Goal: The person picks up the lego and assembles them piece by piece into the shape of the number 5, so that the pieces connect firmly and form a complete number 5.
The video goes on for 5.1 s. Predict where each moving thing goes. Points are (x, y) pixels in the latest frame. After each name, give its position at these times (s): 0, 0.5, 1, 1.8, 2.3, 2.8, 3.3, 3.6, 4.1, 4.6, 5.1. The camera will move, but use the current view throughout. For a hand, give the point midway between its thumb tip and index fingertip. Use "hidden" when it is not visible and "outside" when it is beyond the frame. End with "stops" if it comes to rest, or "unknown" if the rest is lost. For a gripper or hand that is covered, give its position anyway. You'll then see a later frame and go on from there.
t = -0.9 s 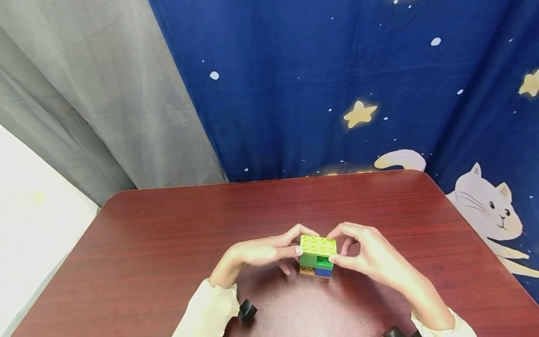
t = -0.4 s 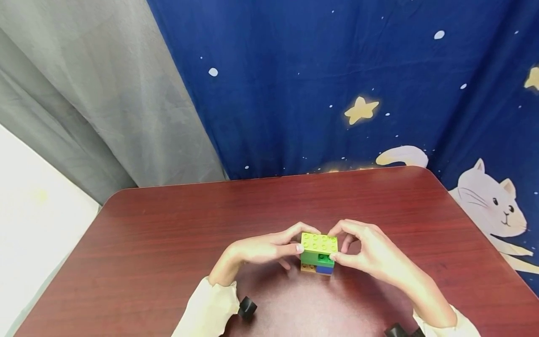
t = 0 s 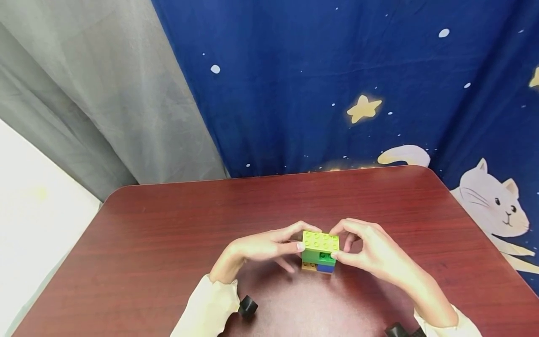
left hand: (309, 242) (310, 236) (309, 237) (310, 237) (310, 237) (304, 228) (280, 230) (286, 250) (292, 259) (294, 252) (298, 248)
right hand: (327, 248) (328, 247) (327, 247) (327, 246) (327, 246) (326, 244) (337, 247) (340, 269) (334, 270) (335, 260) (331, 252)

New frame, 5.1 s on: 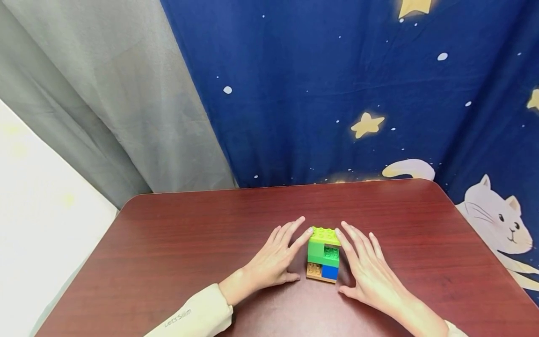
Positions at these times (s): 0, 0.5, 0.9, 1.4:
right hand: (334, 262) (329, 256) (327, 253) (330, 246)

